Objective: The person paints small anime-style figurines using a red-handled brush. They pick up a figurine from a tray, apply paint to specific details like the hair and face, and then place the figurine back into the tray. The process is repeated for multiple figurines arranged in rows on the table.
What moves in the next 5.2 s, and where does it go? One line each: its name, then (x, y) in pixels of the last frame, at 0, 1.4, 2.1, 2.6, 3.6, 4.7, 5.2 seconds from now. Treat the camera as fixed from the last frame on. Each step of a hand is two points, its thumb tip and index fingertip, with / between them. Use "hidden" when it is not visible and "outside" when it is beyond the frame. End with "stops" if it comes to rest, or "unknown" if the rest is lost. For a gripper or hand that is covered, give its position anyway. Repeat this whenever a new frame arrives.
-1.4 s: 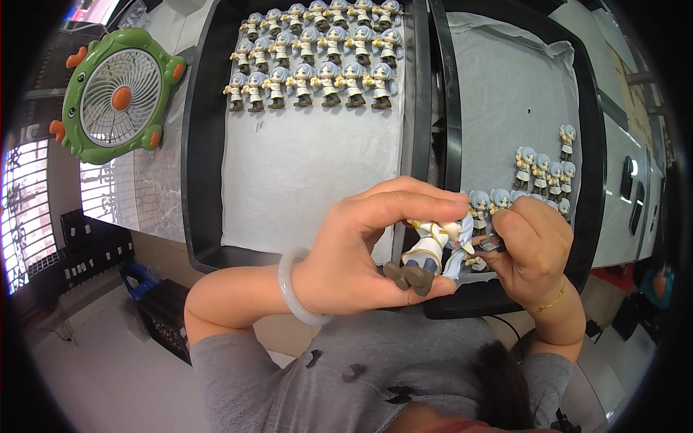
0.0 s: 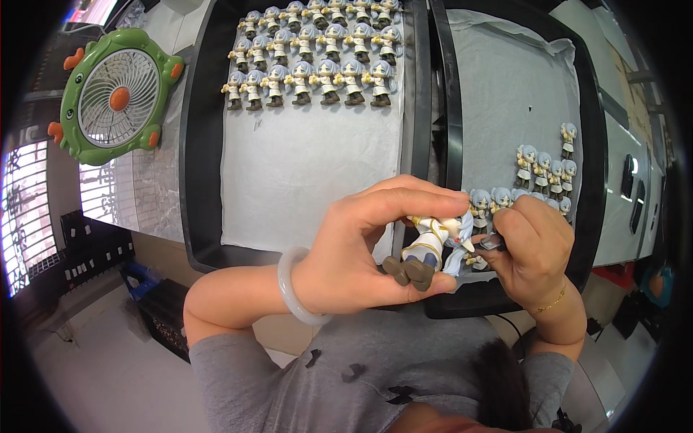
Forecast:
blue-haired figurine in white dress: (431, 245) (426, 228) (428, 224) (426, 226) (426, 232) stops
black utility knife: (507, 239) (522, 223) (522, 221) (522, 221) (520, 227) (518, 229) (526, 228)
left hand: (438, 297)/(460, 210) (432, 264)/(456, 200) (431, 258)/(453, 200) (433, 261)/(454, 199) (434, 281)/(453, 198) (434, 282)/(454, 199) unknown
right hand: (469, 248)/(503, 230) (460, 240)/(500, 233) (459, 238)/(501, 234) (460, 237)/(502, 233) (473, 246)/(498, 217) (469, 252)/(500, 217) (468, 257)/(501, 212)

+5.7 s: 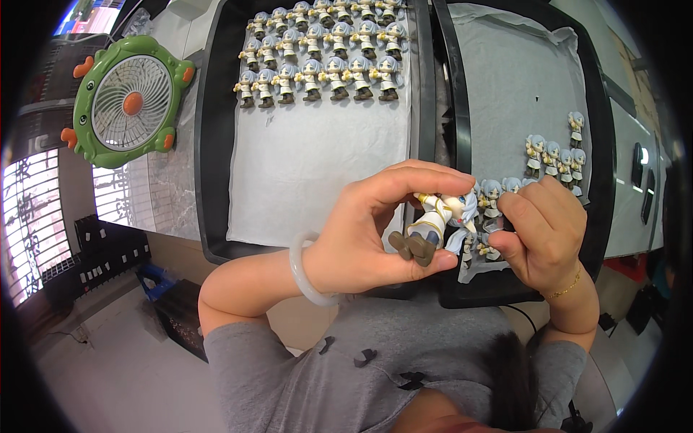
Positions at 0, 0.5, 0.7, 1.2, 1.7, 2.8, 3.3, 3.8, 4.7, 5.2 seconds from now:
blue-haired figurine in white dress: (435, 221) (435, 220) (434, 219) (434, 218) hidden (414, 173) (420, 179) (415, 163) (413, 156) (231, 58)
red-handled brush: hidden hidden hidden hidden hidden hidden hidden (580, 89) (629, 187) (626, 159)
black utility knife: (531, 214) (534, 214) (534, 214) (532, 215) (532, 215) (518, 126) (494, 125) (562, 112) (600, 176) (610, 138)
right hand: (481, 243)/(509, 205) (480, 244)/(510, 199) (481, 244)/(510, 198) (480, 242)/(509, 198) (482, 242)/(510, 201) (502, 131)/(507, 124) (473, 123)/(463, 111) (539, 96)/(533, 97) (572, 148)/(565, 147) (588, 112)/(573, 109)

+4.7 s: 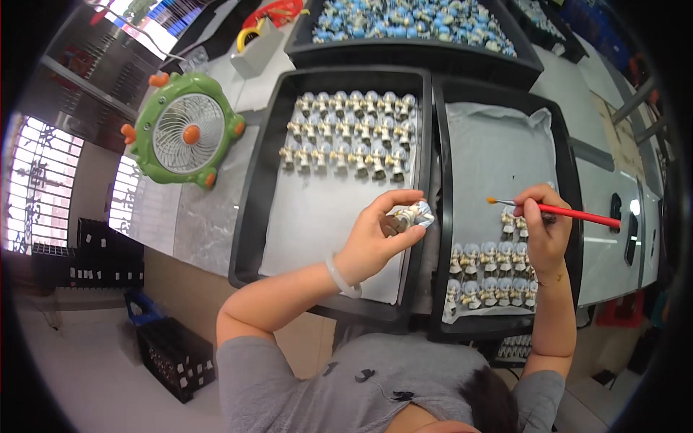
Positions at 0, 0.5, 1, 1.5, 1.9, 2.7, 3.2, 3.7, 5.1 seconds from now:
blue-haired figurine in white dress: (409, 218) (297, 138) (378, 207) (395, 195) (402, 189) (399, 194) stops
blue-haired figurine in white dress: (509, 222) (509, 222) (509, 222) (509, 222) (509, 222) (509, 222) (509, 222) (509, 222) (478, 222)
red-handled brush: (554, 210) (559, 184) (551, 179) (550, 183) (556, 181) (547, 185) (548, 181) (579, 157) (593, 202)
black utility knife: (547, 216) (557, 188) (548, 184) (547, 188) (552, 186) (539, 190) (540, 185) (576, 167) (585, 220)
left hand: (421, 229)/(421, 193) (285, 127)/(311, 110) (378, 220)/(386, 182) (400, 210)/(405, 169) (405, 209)/(406, 164) (402, 159)/(398, 141) (402, 161)/(397, 137) (378, 204)/(388, 168) (478, 222)/(492, 191)
right hand: (522, 201)/(518, 202) (537, 173)/(527, 174) (528, 173)/(519, 172) (527, 177)/(519, 176) (530, 177)/(523, 177) (520, 181)/(514, 183) (522, 176)/(517, 177) (572, 160)/(558, 171) (589, 195)/(572, 197)

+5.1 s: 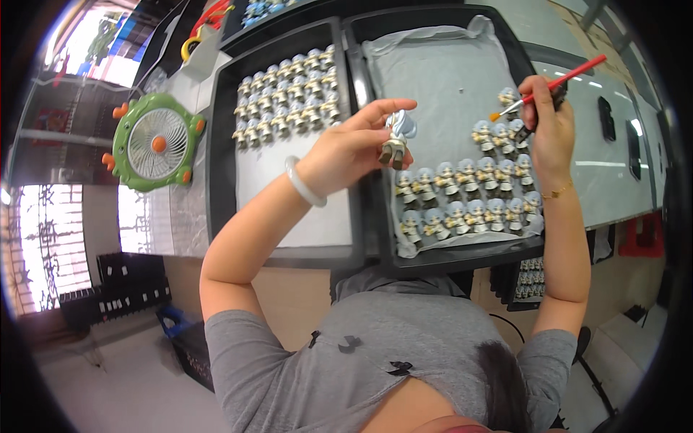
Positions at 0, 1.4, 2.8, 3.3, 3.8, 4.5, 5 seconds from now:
blue-haired figurine in white dress: (397, 137) (361, 199) (316, 144) (318, 144) hidden hidden (299, 141)
blue-haired figurine in white dress: (484, 139) (484, 139) (484, 139) (484, 139) (484, 139) (400, 115) (346, 180)
red-handled brush: (548, 87) (469, 112) (504, 92) (498, 95) (590, 74) (548, 70) (501, 92)
black utility knife: (545, 110) (473, 124) (503, 112) (501, 114) (581, 98) (539, 94) (495, 116)
left hand: (390, 136)/(411, 104) (367, 220)/(359, 159) (323, 162)/(318, 128) (324, 163)/(321, 126) (334, 123)/(334, 85) (398, 104)/(409, 85) (337, 225)/(333, 118)
right hand: (538, 78)/(520, 88) (458, 107)/(443, 116) (487, 86)/(473, 103) (485, 90)/(471, 105) (596, 65)/(575, 58) (536, 61)/(516, 66) (490, 88)/(473, 100)

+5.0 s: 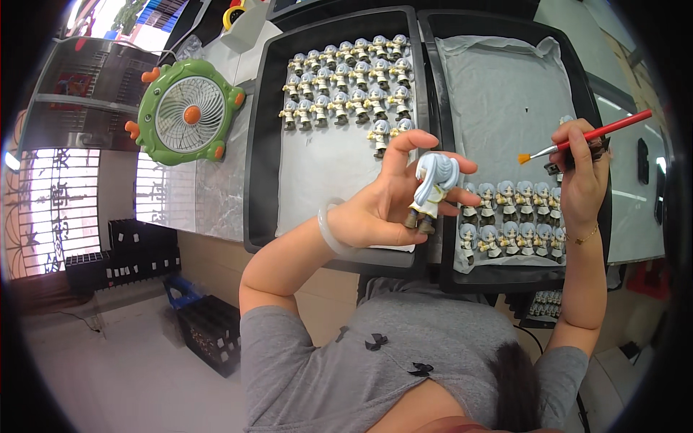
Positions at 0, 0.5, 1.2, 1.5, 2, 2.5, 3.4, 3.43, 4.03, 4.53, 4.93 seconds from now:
blue-haired figurine in white dress: (431, 192) (441, 201) (446, 218) (443, 218) (441, 209) (432, 196) (475, 216) (469, 211) (354, 139) stops
red-handled brush: (586, 136) (583, 140) (539, 205) (540, 211) (582, 155) (578, 159) (537, 190) (537, 189) (574, 147) (649, 122) (654, 157)
black utility knife: (576, 157) (576, 160) (545, 215) (527, 227) (577, 172) (578, 174) (522, 202) (522, 203) (561, 171) (628, 164) (630, 147)
left hand: (416, 238)/(435, 124) (431, 235)/(450, 165) (445, 247)/(451, 183) (445, 242)/(434, 186) (450, 236)/(429, 179) (444, 219)/(421, 165) (466, 225)/(458, 175) (460, 221)/(451, 168) (351, 160)/(358, 123) (355, 142)/(359, 104) (555, 158)/(548, 138)
right hand: (578, 129)/(558, 136) (577, 134)/(557, 142) (524, 201)/(513, 198) (496, 212)/(496, 214) (574, 148)/(558, 150) (556, 155)/(540, 155) (486, 221)/(492, 176) (487, 218)/(493, 172) (548, 146)/(541, 123) (651, 142)/(641, 114) (644, 122)/(645, 112)

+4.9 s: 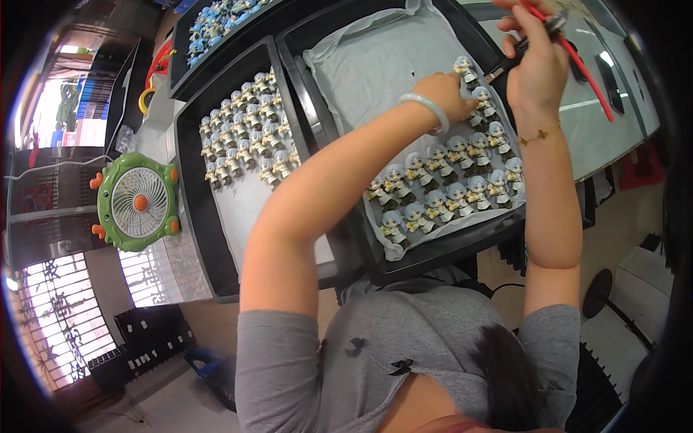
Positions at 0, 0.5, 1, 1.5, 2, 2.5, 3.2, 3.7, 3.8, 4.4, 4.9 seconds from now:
blue-haired figurine in white dress: (471, 111) (346, 128) (292, 210) (301, 204) (325, 214) (333, 216) (341, 214) (225, 175) (239, 192) (254, 180) (254, 180)
red-handled brush: (561, 41) (510, 40) (439, 90) (433, 97) (434, 106) (391, 151) (406, 154) (444, 90) (438, 96) (494, 46) (565, 37)
black utility knife: (525, 49) (497, 68) (436, 119) (437, 118) (439, 123) (405, 163) (418, 171) (461, 111) (457, 115) (506, 82) (537, 51)
left hand: (465, 105)/(452, 90) (340, 122)/(355, 96) (312, 254)/(286, 155) (315, 254)/(298, 159) (336, 242)/(321, 176) (347, 245)/(325, 185) (351, 243)/(328, 185) (242, 189)/(225, 157) (250, 201)/(240, 170) (262, 195)/(248, 162) (462, 70)/(450, 56)
right hand: (527, 10)/outside (485, 31)/(462, 16) (415, 93)/(398, 94) (409, 97)/(394, 102) (410, 105)/(396, 116) (378, 160)/(369, 165) (387, 175)/(392, 175) (461, 69)/(437, 92) (455, 74)/(432, 97) (534, 35)/(491, 32) (544, 12)/(526, 12)

